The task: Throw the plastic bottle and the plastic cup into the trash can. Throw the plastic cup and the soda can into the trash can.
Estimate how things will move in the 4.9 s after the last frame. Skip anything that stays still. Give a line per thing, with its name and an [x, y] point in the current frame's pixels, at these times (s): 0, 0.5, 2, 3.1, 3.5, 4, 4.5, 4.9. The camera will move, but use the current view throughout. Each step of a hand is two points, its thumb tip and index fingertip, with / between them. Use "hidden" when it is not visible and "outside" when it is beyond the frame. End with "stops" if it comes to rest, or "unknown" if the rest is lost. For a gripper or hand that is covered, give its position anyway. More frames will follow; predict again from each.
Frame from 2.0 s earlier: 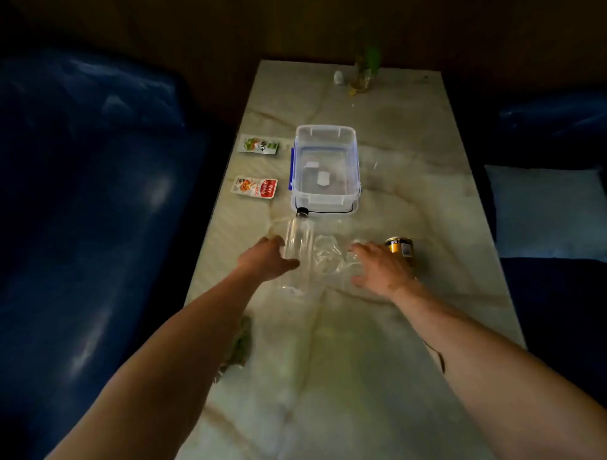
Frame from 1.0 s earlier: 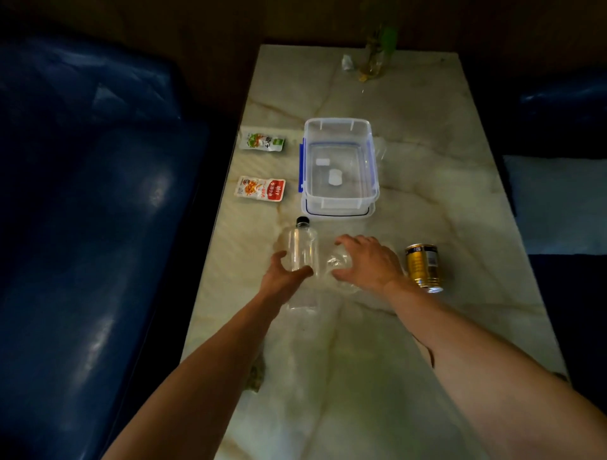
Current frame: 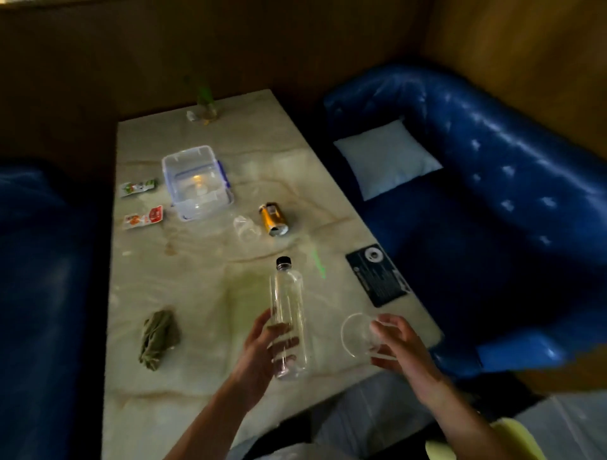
clear plastic bottle with black cap: [288, 318] [447, 401] outside outside [526, 457] hidden hidden hidden
clear plastic cup: [362, 335] [524, 456] outside outside hidden hidden hidden hidden
left hand: [287, 332]/[281, 310] [447, 419]/[450, 390] outside/[523, 454] [491, 459]/[478, 449] [498, 457]/[490, 451] outside/[526, 451] outside outside
right hand: [373, 328]/[375, 320] outside outside outside outside outside outside outside

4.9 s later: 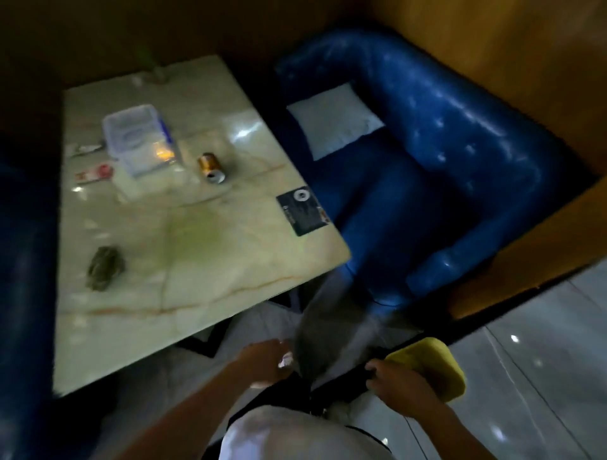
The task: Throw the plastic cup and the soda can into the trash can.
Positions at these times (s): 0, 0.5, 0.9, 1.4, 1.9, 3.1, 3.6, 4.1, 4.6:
crumpled clear plastic cup: hidden [186, 175] [186, 175] [186, 175] [186, 175] [183, 171] [174, 183] [164, 236] [239, 260]
gold soda can: [211, 168] [211, 168] [211, 168] [211, 168] [211, 168] [220, 172] [222, 188] [238, 243] [302, 284]
left hand: [289, 367]/[289, 350] [186, 376]/[188, 360] [129, 362]/[133, 350] [152, 291]/[155, 283] [171, 211]/[169, 204] [175, 178]/[174, 180] [164, 195]/[164, 197] [157, 253]/[153, 257] [230, 275]/[224, 276]
right hand: [365, 378]/[363, 365] [274, 354]/[272, 340] [231, 323]/[233, 313] [233, 268]/[234, 264] [227, 194]/[226, 181] [214, 176]/[216, 156] [206, 192]/[218, 171] [210, 245]/[232, 224] [288, 283]/[309, 268]

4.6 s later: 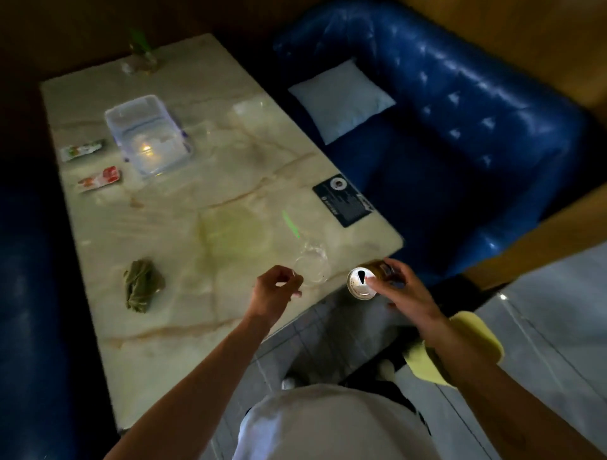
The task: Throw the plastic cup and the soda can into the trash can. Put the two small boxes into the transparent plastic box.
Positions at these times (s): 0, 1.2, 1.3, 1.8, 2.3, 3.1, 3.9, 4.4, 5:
crumpled clear plastic cup: [311, 263] [509, 337] [500, 341] [451, 346] [437, 344] hidden hidden hidden hidden
gold soda can: [370, 279] [533, 400] [519, 397] [460, 377] [446, 367] [448, 337] [448, 337] hidden hidden
left hand: [303, 280]/[301, 282] [490, 337]/[495, 334] [480, 339]/[486, 337] [442, 346]/[442, 342] [430, 343]/[425, 342] [477, 327]/[476, 325] [475, 348]/[461, 333] [375, 419]/[362, 406] outside
right hand: [374, 282]/[386, 262] [575, 390]/[568, 398] [553, 387]/[555, 394] [467, 366]/[479, 365] [451, 364]/[466, 358] [514, 356]/[514, 355] [546, 375]/[536, 358] [447, 397]/[432, 379] outside

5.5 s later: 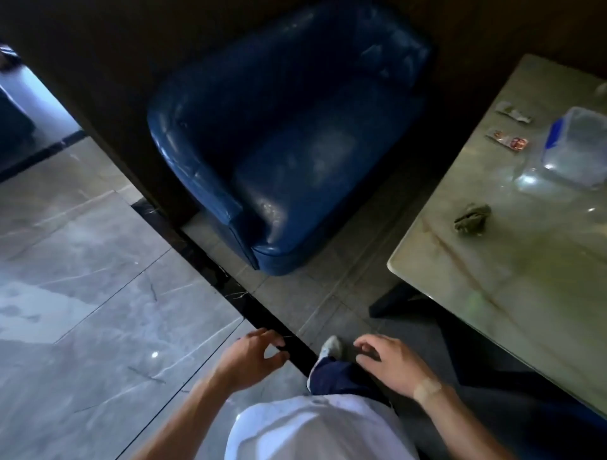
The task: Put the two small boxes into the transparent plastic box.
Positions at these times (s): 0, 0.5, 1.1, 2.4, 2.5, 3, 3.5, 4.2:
left hand: [287, 350]/[285, 341] [284, 254]/[283, 254] [341, 174]/[336, 183] [412, 112]/[411, 115] [418, 110]/[417, 114] [466, 97]/[462, 102] [501, 99]/[498, 103] [515, 112]/[531, 117]
right hand: [359, 356]/[355, 345] [342, 253]/[340, 250] [381, 200]/[380, 199] [447, 130]/[448, 135] [453, 129]/[454, 134] [488, 119]/[488, 122] [504, 126]/[507, 134] [509, 128]/[519, 145]

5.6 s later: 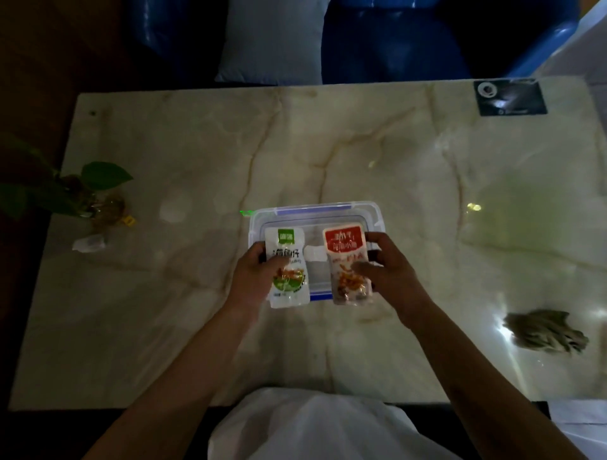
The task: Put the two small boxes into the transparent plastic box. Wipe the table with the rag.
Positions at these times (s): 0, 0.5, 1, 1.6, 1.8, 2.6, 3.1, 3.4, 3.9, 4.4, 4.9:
green and white snack packet: [286, 267] [295, 253] [294, 254] [300, 256] [298, 255] [287, 245] [289, 253] stops
red and white snack packet: [347, 265] [339, 250] [334, 253] [332, 253] [332, 251] [344, 244] [346, 249] stops
left hand: [287, 259]/[286, 251] [290, 248]/[290, 242] [289, 249]/[271, 234] [297, 272]/[306, 242] [294, 269]/[302, 239] [300, 264]/[296, 232] [289, 337]/[290, 318] [310, 382]/[312, 357] [429, 422]/[424, 391] outside/[558, 436] outside
right hand: [353, 264]/[355, 240] [341, 240]/[345, 232] [344, 242]/[350, 234] [330, 274]/[320, 240] [331, 273]/[323, 236] [328, 262]/[332, 237] [339, 341]/[337, 320] [364, 392]/[364, 366] outside/[490, 429] outside outside

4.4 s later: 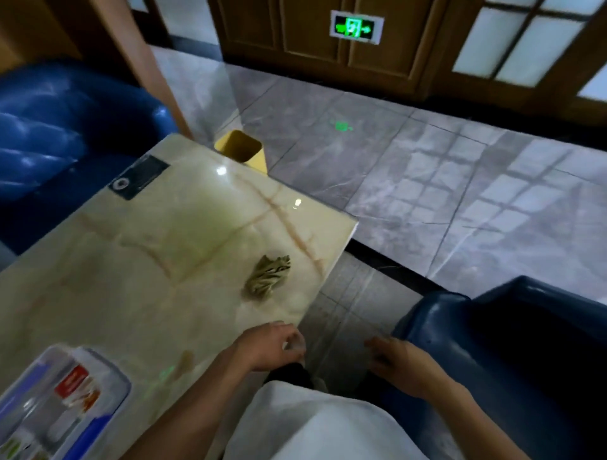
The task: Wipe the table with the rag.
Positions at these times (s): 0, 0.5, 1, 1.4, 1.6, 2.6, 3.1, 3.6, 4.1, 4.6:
olive green rag: [268, 275] [268, 275] [268, 275] [268, 275] [268, 275] [268, 275] [268, 275] [268, 275] [265, 281] [243, 297]
left hand: [304, 349]/[300, 336] [366, 280]/[363, 273] [399, 222]/[395, 224] [402, 188]/[397, 190] [409, 169]/[403, 174] [321, 170]/[322, 169] [292, 191]/[277, 203] [278, 206]/[270, 228] [265, 249]/[258, 272] [229, 268]/[231, 294]
right hand: [370, 360]/[362, 338] [417, 301]/[414, 290] [451, 236]/[448, 232] [462, 190]/[458, 187] [462, 162]/[456, 161] [332, 134]/[322, 139] [279, 168]/[273, 179] [232, 176]/[210, 183] [202, 185]/[182, 186] [201, 186]/[179, 186]

